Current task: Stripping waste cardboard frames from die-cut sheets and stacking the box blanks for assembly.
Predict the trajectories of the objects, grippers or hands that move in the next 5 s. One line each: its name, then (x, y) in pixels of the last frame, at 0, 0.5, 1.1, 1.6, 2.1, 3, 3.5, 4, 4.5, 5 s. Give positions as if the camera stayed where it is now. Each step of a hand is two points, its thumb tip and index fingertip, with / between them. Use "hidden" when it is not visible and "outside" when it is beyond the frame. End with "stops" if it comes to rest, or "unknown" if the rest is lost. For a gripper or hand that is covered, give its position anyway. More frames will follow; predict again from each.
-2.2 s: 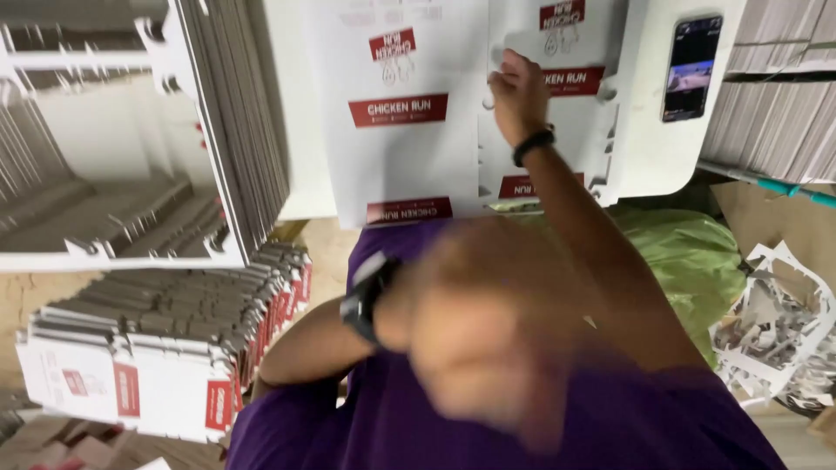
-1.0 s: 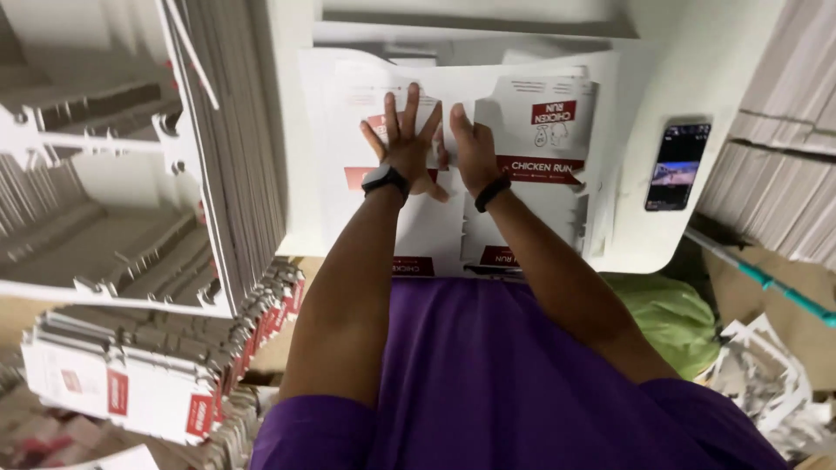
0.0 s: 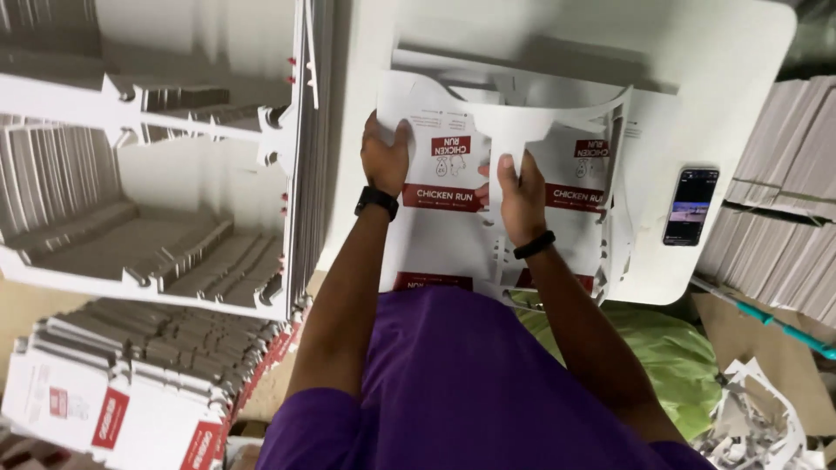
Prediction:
left hand: (401, 121)/(367, 110) (401, 100)/(364, 93) (393, 121)/(369, 118) (396, 130)/(377, 130) (431, 147)/(400, 164) (381, 138)/(391, 170) (395, 218)/(398, 252) (370, 228)/(340, 214) (391, 250)/(365, 244) (383, 265)/(366, 261)
right hand: (511, 149)/(499, 150) (520, 131)/(549, 122) (404, 137)/(410, 161) (401, 133)/(408, 157) (409, 135)/(417, 160) (407, 217)/(412, 219) (441, 218)/(454, 191) (399, 200)/(404, 212) (402, 262)/(410, 265) (409, 267)/(416, 273)

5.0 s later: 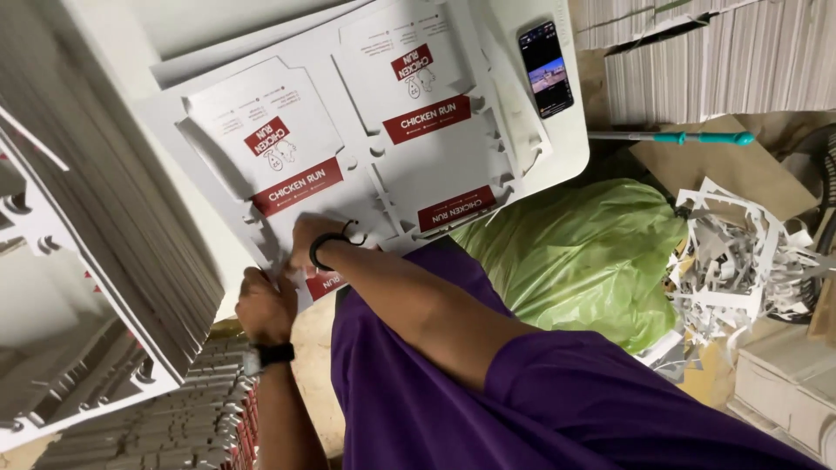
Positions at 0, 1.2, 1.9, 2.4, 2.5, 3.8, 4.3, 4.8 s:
left hand: (285, 276)/(266, 280) (322, 271)/(329, 281) (324, 280)/(327, 286) (312, 282)/(307, 293) (310, 285)/(302, 295) (304, 265)/(317, 282) (295, 276)/(315, 306) (296, 279)/(305, 311)
right hand: (297, 266)/(307, 268) (305, 282)/(330, 275) (293, 298)/(319, 280) (293, 289)/(324, 277) (291, 287)/(321, 274) (310, 266)/(315, 262) stops

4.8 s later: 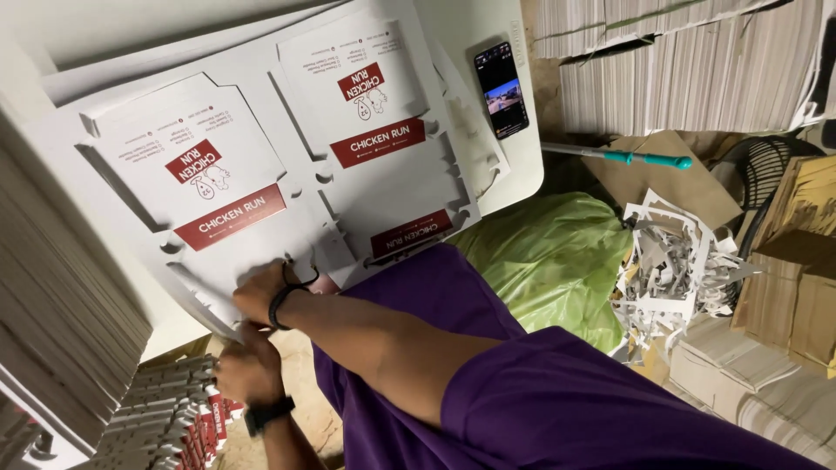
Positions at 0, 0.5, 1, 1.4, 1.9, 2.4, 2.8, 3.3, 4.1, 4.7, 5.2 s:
white cardboard waste frame bundle: (306, 179) (311, 185) (301, 194) (292, 209) (294, 207) (299, 195) (309, 184) (301, 188) (304, 197) (306, 190) (306, 185)
left hand: (238, 324)/(249, 356) (243, 330)/(258, 360) (227, 356)/(239, 331) (274, 349)/(304, 344) (276, 357)/(307, 355) (206, 354)/(229, 345) (301, 295)/(281, 274) (302, 304)/(300, 231) (333, 302)/(292, 226) (335, 299)/(296, 219) (334, 293)/(295, 217)
right hand: (255, 310)/(263, 311) (257, 321)/(270, 312) (282, 320)/(309, 311) (283, 318)/(301, 302) (278, 323)/(291, 296) (281, 311)/(297, 293) (339, 301)/(347, 312) (329, 287)/(311, 307) (354, 283)/(338, 297) (352, 274)/(337, 303) (350, 276)/(331, 298)

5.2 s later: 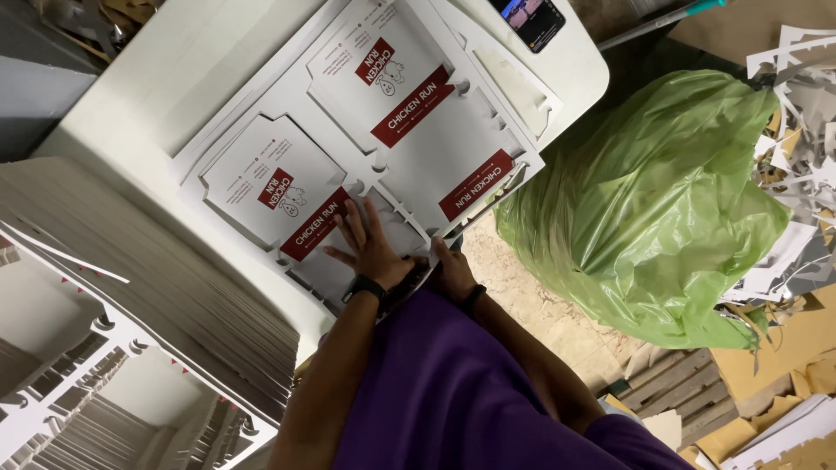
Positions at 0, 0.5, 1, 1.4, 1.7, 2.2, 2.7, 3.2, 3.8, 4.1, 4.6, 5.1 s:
white cardboard waste frame bundle: (367, 170) (364, 168) (368, 171) (368, 174) (364, 167) (367, 172) (373, 170) (372, 167) (373, 160) (376, 155) (373, 151) (371, 160)
left hand: (423, 256)/(364, 197) (423, 257)/(364, 198) (415, 252)/(363, 197) (427, 248)/(364, 195) (424, 246)/(365, 194) (308, 255)/(292, 234) (299, 272)/(283, 243) (289, 269)/(270, 254) (278, 273)/(272, 249) (286, 270)/(271, 239) (276, 259)/(262, 230) (265, 270)/(262, 238)
right hand: (434, 237)/(427, 265) (424, 219)/(416, 247) (419, 245)/(436, 272) (430, 241)/(443, 270) (422, 234)/(435, 268) (440, 232)/(446, 262) (447, 260)/(460, 269) (481, 110)/(474, 88) (488, 65)/(454, 51) (499, 60)/(456, 55) (509, 57)/(460, 48) (486, 50)/(448, 39)

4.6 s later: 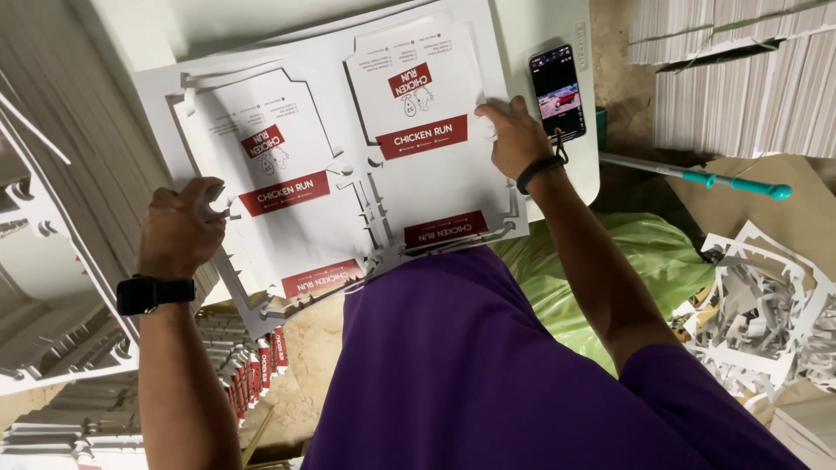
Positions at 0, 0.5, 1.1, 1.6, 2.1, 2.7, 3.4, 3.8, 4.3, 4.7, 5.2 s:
white cardboard waste frame bundle: (357, 162) (350, 170) (348, 180) (358, 174) (359, 173) (354, 175) (353, 175) (348, 177) (341, 190) (342, 224) (342, 256)
left hand: (216, 213)/(217, 180) (200, 219)/(213, 187) (195, 219)/(214, 187) (223, 234)/(227, 197) (228, 226)/(228, 196) (209, 228)/(216, 193) (207, 228)/(208, 191) (207, 234)/(212, 204) (154, 274)/(161, 218) (143, 316)/(144, 253) (135, 354)/(127, 293)
right hand: (513, 144)/(478, 113) (495, 131)/(468, 103) (503, 159)/(477, 127) (506, 130)/(480, 107) (509, 136)/(482, 109) (494, 139)/(467, 100) (497, 144)/(480, 114) (486, 152)/(468, 123) (514, 173)/(493, 137) (552, 209)/(533, 162) (592, 244)/(583, 196)

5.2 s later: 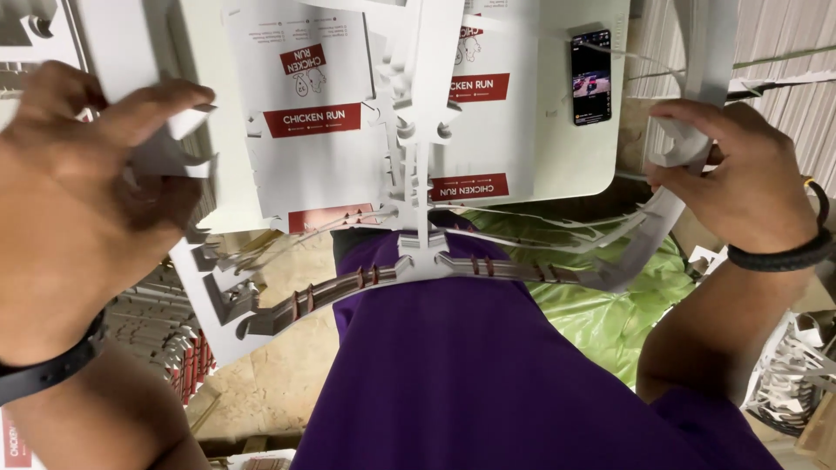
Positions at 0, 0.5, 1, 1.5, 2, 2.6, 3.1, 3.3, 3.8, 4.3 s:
white cardboard waste frame bundle: (425, 124) (351, 127) (438, 125) (490, 73) outside (341, 114) (357, 109) (359, 101) stops
left hand: (186, 178)/(204, 92) (32, 248)/(39, 146) (165, 177)/(189, 98) (23, 174)/(17, 200) outside (172, 149)/(196, 110) (212, 144)/(217, 106) (209, 142)/(215, 106) (206, 139)/(212, 105) (192, 126)/(211, 89)
right hand: (650, 173)/(654, 118) (610, 127)/(613, 73) (721, 129)/(719, 74) (803, 98)/(805, 14) outside (507, 66)/(492, 29) (489, 87)/(486, 47) (492, 90)/(491, 50) (496, 90)/(491, 49) (501, 84)/(492, 52)

